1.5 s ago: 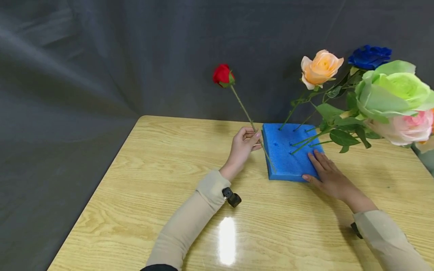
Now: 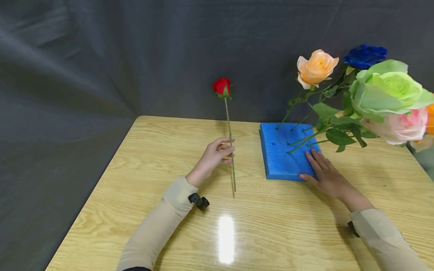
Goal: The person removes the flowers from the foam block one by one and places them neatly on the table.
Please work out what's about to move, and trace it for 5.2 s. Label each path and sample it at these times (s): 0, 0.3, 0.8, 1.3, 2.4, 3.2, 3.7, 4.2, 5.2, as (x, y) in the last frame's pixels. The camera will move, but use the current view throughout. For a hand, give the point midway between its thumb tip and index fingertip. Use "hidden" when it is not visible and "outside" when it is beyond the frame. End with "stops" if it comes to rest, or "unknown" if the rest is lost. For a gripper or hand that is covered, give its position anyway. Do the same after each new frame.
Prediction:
red rose: (228, 119) (222, 120) (201, 124) (189, 129) (160, 130) (141, 137) stops
left hand: (239, 144) (232, 144) (211, 147) (195, 149) (164, 151) (144, 155) (140, 156) stops

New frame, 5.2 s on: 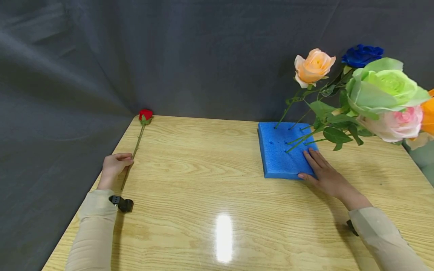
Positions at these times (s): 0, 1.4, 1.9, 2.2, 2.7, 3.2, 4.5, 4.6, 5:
left hand: (137, 157) (194, 139) (228, 138) (249, 141) (270, 143) (282, 143) (298, 145) (299, 145) (302, 145)

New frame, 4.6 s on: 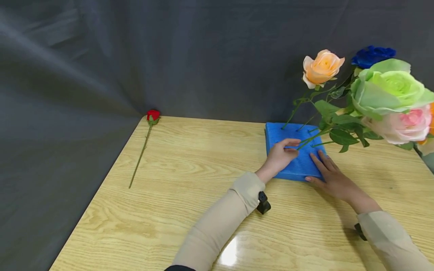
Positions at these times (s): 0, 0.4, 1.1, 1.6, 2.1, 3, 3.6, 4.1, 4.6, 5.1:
pale green rose with leaves: (359, 108) (361, 106) (314, 106) (275, 96) (276, 98) (254, 94) (229, 98) (230, 97) (221, 97) (216, 97)
left hand: (305, 146) (308, 146) (303, 144) (295, 140) (296, 140) (289, 133) (274, 129) (266, 129) (252, 130) (244, 133)

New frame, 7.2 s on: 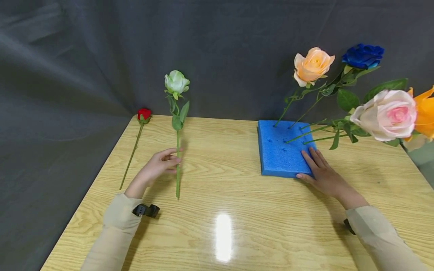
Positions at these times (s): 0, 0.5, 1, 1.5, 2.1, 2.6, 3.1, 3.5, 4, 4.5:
pale green rose with leaves: (178, 122) (170, 128) (165, 134) (157, 139) (157, 142) (156, 143) (156, 143) (156, 143) (156, 143) (158, 146)
left hand: (186, 155) (176, 158) (167, 160) (160, 163) (157, 164) stops

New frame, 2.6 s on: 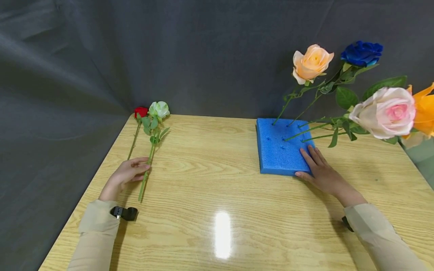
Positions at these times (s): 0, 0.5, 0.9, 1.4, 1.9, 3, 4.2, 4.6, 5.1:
left hand: (154, 162) (153, 163) (153, 163) (153, 164) (152, 162) (192, 157) (220, 159) (232, 158) (247, 158)

